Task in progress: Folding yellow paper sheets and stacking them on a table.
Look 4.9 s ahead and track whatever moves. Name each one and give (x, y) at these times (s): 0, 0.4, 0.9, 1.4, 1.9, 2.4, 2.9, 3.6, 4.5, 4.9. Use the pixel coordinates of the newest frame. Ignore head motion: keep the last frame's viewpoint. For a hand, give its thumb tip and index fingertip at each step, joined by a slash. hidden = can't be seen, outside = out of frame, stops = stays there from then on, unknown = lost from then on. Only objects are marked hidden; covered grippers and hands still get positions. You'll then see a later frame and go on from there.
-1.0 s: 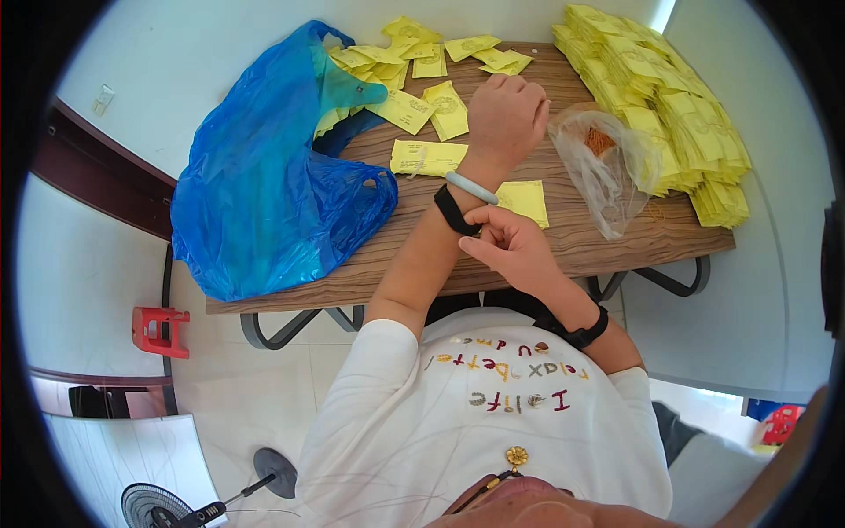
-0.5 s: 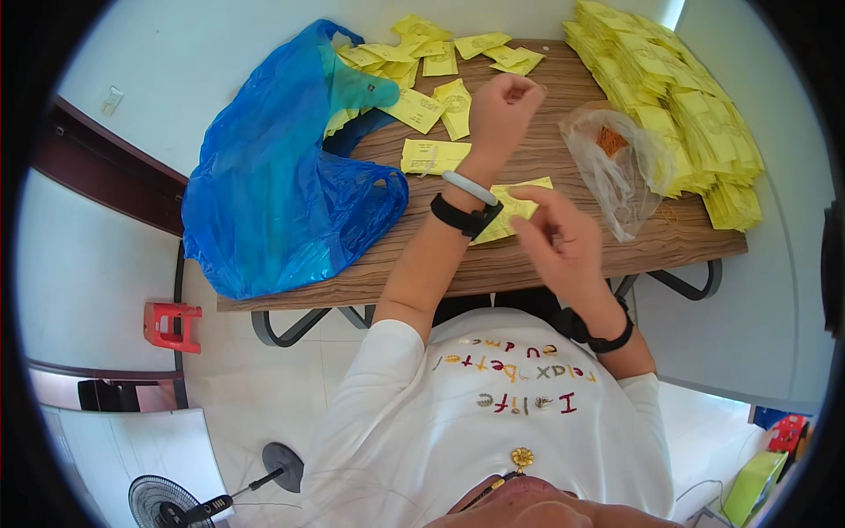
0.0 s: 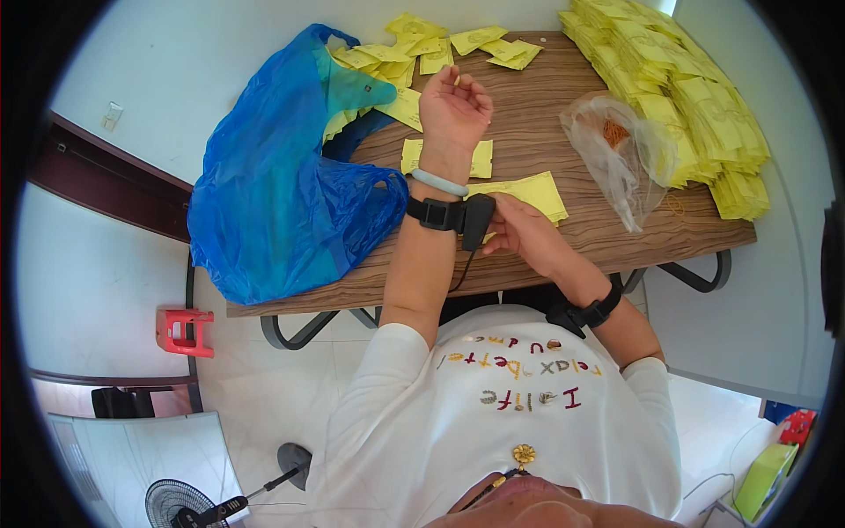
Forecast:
long folded yellow paper packet: (475, 158) (475, 158) (459, 163) (450, 162) (471, 134) (515, 124) (511, 144) stops
yellow paper sheets with round emblem: (520, 197) (520, 197) (520, 197) (520, 197) (520, 197) (520, 197) (518, 228) (517, 227) (497, 196) (497, 203)
left hand: (446, 68)/(452, 72) (451, 118)/(439, 111) (442, 170)/(428, 148) (447, 180)/(426, 161) (452, 138)/(445, 133) (489, 233)/(487, 171) (484, 251)/(495, 179) (481, 237)/(486, 185) (477, 194)/(478, 175) (460, 202)/(464, 191)
right hand: (494, 200)/(476, 202) (528, 140)/(515, 142) (513, 104)/(503, 107) (507, 127)/(499, 132) (509, 122)/(503, 118) (538, 113)/(534, 119) (539, 133)/(544, 142) (545, 239)/(544, 209) (530, 191)/(525, 162) (535, 199)/(533, 173)

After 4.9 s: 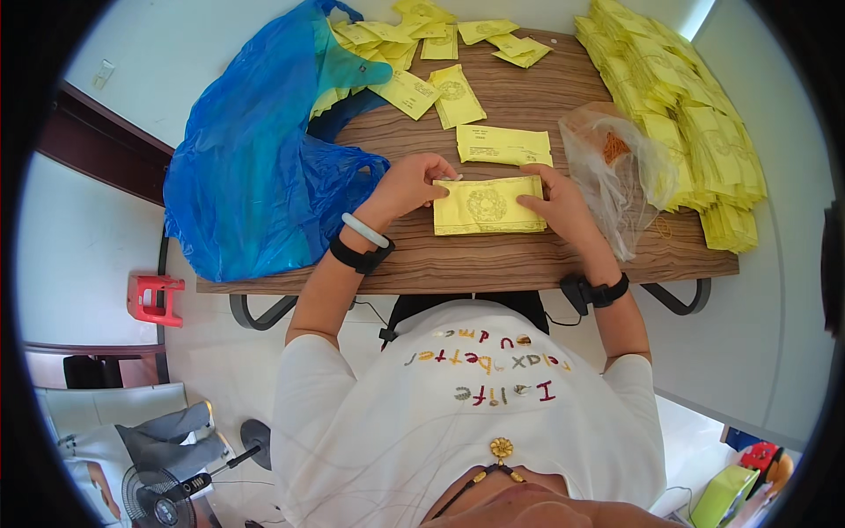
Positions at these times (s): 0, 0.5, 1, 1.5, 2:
yellow paper sheets with round emblem: (487, 203) (505, 204) stops
left hand: (446, 194)/(451, 183) (492, 216)/(494, 172) (489, 235)/(491, 181) (482, 228)/(495, 172) (460, 153)/(477, 139)
right hand: (523, 201)/(525, 174) (522, 201)/(528, 176) (495, 227)/(503, 174) (495, 224)/(505, 168) (496, 221)/(505, 164)

